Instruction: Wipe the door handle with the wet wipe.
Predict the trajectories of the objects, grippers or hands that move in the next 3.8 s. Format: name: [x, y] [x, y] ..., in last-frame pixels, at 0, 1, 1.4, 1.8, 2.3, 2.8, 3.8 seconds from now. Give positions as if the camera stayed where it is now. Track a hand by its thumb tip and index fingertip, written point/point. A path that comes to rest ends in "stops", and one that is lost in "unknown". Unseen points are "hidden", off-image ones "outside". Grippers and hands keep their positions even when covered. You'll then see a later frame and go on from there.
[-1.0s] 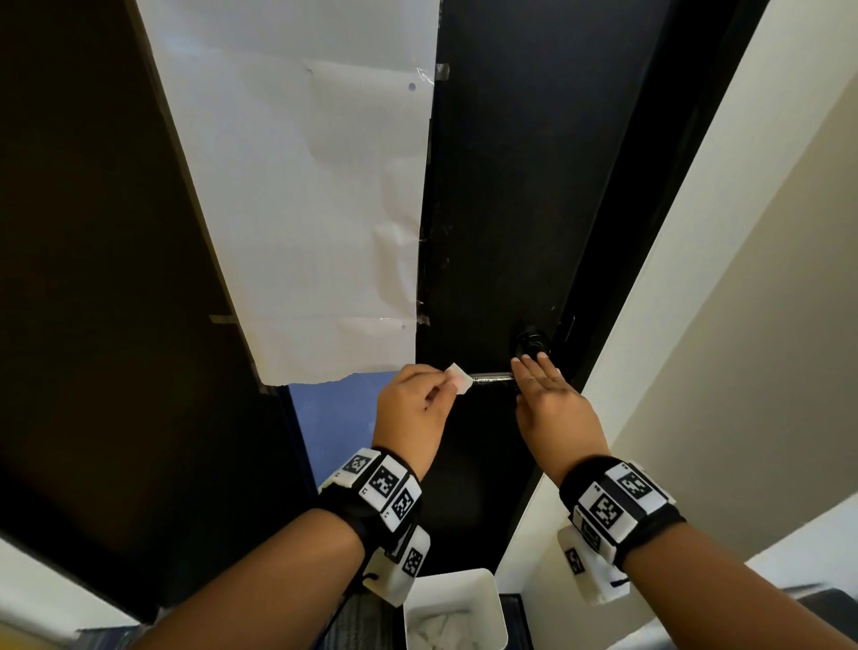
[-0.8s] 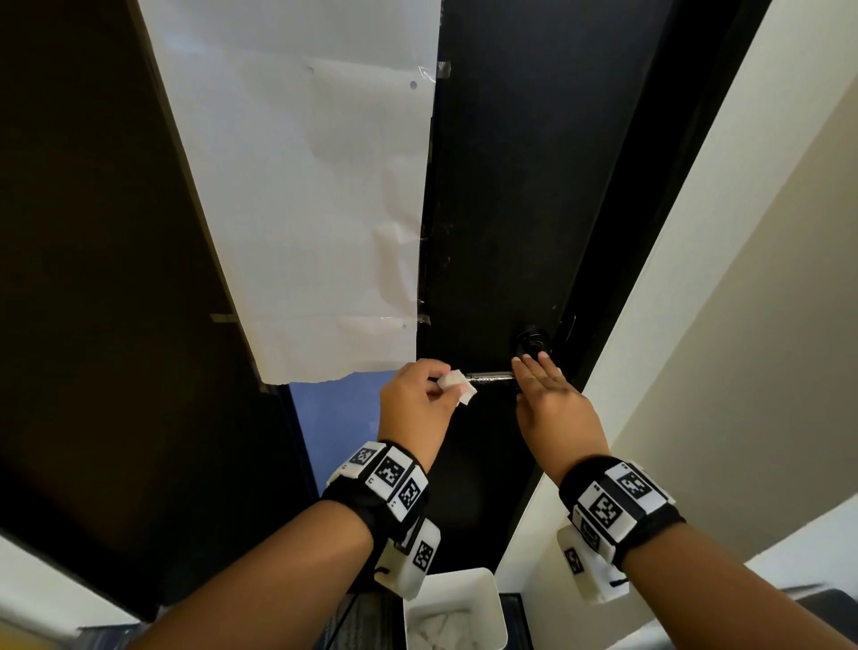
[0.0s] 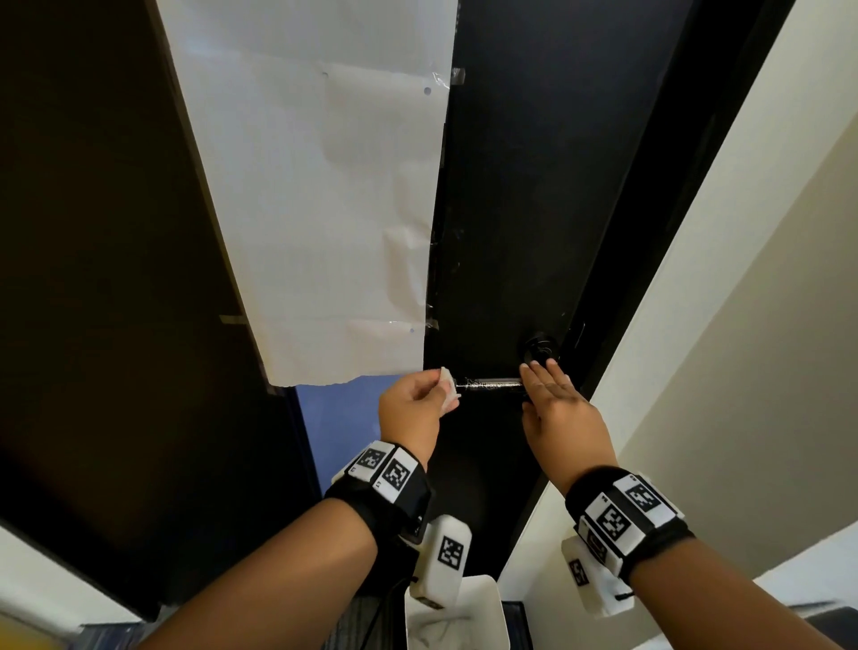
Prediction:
white wet wipe: [448, 390] [528, 400] [514, 396] [467, 400] [441, 400] [466, 433] [478, 592]
left hand: [446, 380]/[447, 371] [520, 399]/[528, 379] [505, 397]/[515, 380] [459, 399]/[469, 385] [428, 407]/[436, 391] [462, 426]/[462, 412] [442, 570]/[435, 543]
right hand: [529, 404]/[524, 367] [560, 376]/[532, 366] [560, 368]/[534, 366] [555, 379]/[531, 368] [537, 406]/[515, 387] [465, 413]/[458, 409] [475, 593]/[470, 582]

